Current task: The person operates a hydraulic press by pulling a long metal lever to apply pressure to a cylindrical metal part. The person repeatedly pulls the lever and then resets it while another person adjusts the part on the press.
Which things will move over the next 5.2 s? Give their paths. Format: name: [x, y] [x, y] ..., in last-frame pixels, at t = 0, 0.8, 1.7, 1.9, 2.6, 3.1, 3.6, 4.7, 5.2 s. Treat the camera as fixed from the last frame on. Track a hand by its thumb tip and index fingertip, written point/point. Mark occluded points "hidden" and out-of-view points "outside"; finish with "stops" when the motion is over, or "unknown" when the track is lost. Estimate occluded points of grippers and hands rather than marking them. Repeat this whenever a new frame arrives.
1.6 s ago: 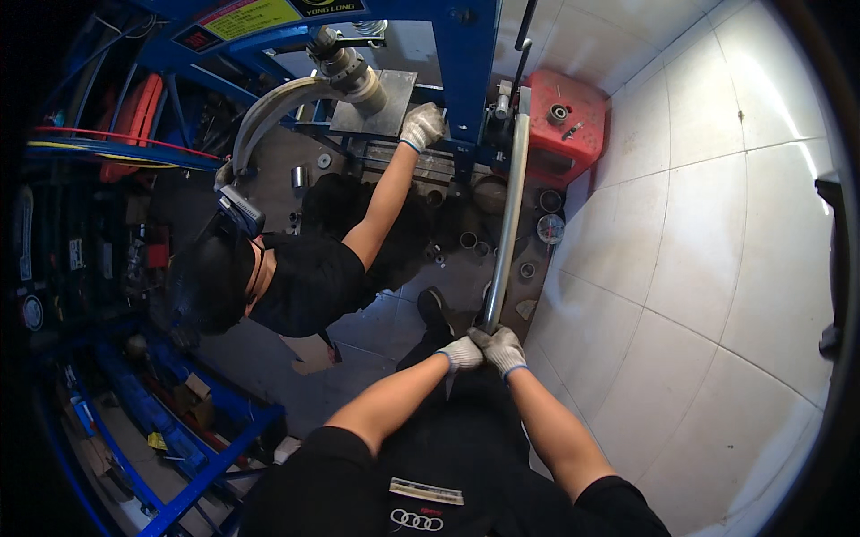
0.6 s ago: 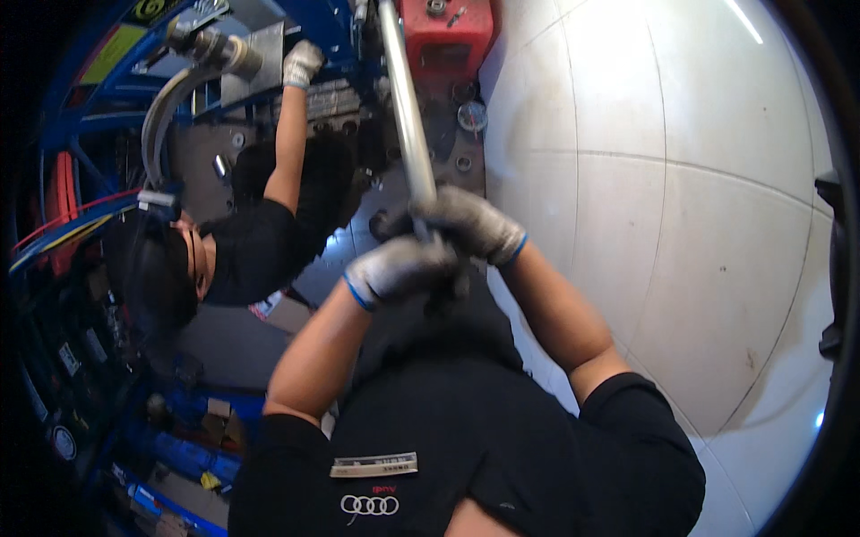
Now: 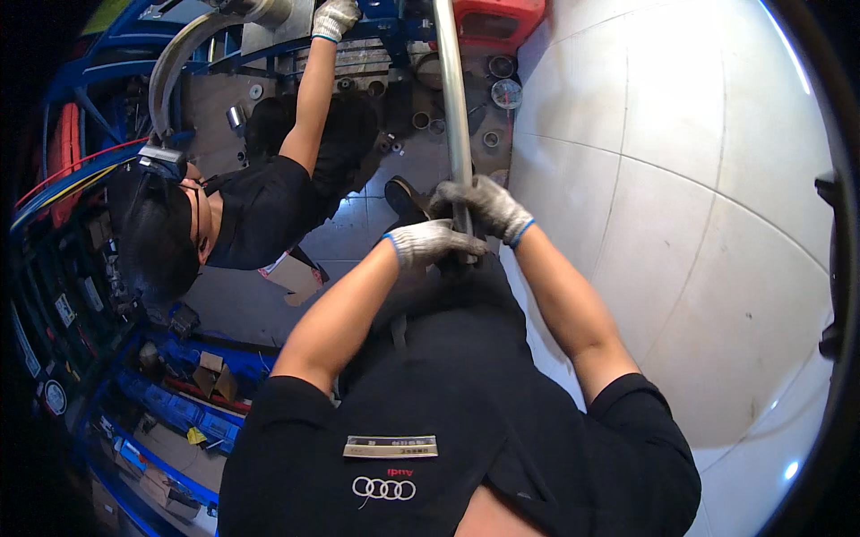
long metal lever bar: [456, 114] [459, 80] [453, 83] [452, 91] [456, 92] [453, 90] [450, 93] [445, 87] [462, 64]
left hand: [478, 247]/[475, 251] [473, 233]/[497, 238] [473, 252]/[478, 238] [476, 240]/[473, 237] [481, 221]/[487, 227] [478, 223]/[467, 216] [468, 216]/[460, 223] [459, 240]/[462, 231] [502, 249]/[503, 248]
right hand: [439, 198]/[438, 198] [473, 202]/[448, 180] [440, 197]/[438, 192] [437, 199]/[435, 203] [462, 196]/[440, 195] [446, 175]/[445, 186] [428, 188]/[436, 196] [418, 208]/[421, 212] [474, 215]/[428, 216]

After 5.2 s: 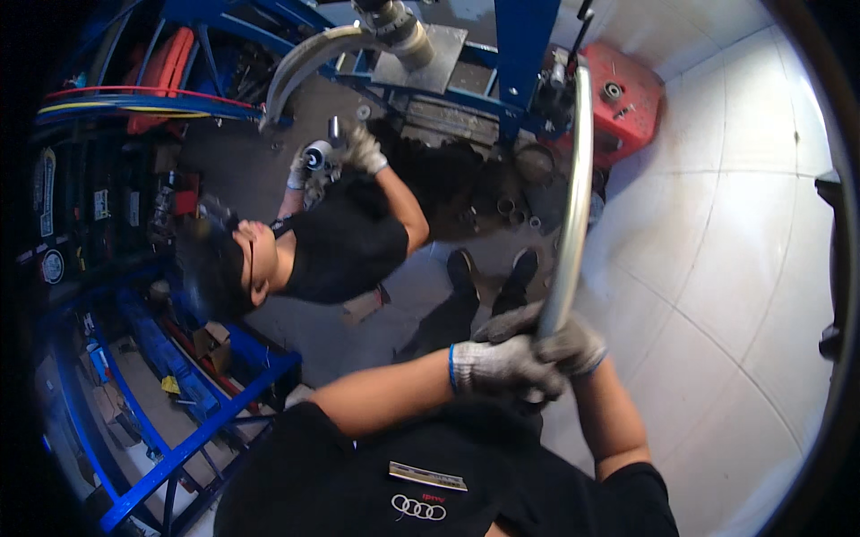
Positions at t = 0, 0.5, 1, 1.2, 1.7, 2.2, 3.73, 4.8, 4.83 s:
long metal lever bar: [579, 201] [590, 218] [561, 214] [565, 218] [548, 233] [524, 255] [523, 231] [517, 222] [516, 224]
left hand: [550, 376]/[550, 373] [551, 396]/[553, 397] [514, 391]/[512, 368] [519, 407]/[515, 377] [513, 363]/[498, 353] [509, 361]/[491, 350] [499, 329]/[490, 334] [489, 313]/[499, 322] [485, 311]/[496, 320]
right hand: [542, 344]/[499, 324] [553, 353]/[503, 333] [516, 319]/[501, 321] [517, 321]/[500, 329] [508, 276]/[504, 288] [492, 279]/[497, 288] [493, 266]/[511, 267] [502, 274]/[502, 284] [498, 274]/[493, 286]

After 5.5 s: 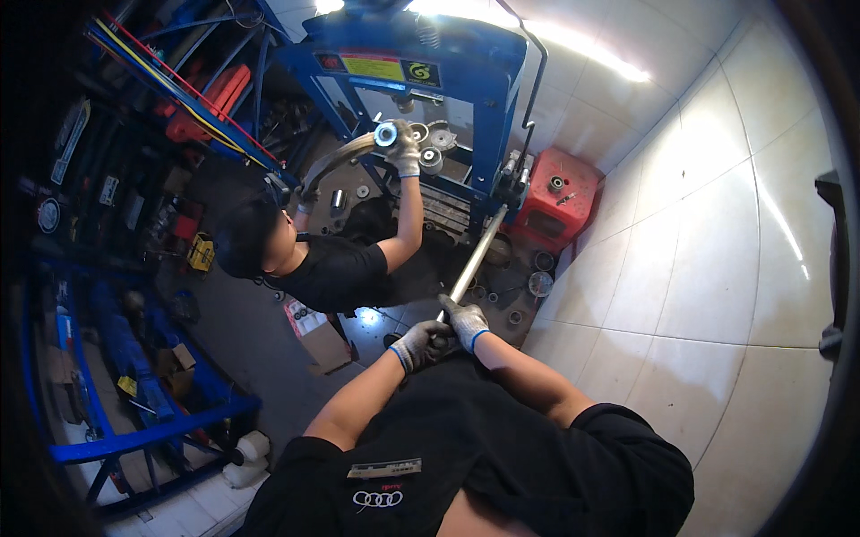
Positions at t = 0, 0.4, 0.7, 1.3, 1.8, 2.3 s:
left hand: [442, 324]/[450, 331] [431, 323]/[446, 328] [435, 328]/[444, 334] [448, 334]/[458, 344] [453, 343]/[449, 347] [437, 348]/[421, 335]
right hand: [442, 298]/[449, 317] [443, 300]/[444, 318] [441, 305]/[444, 319] [466, 283]/[455, 290] [452, 284]/[447, 288] [442, 283]/[439, 291]

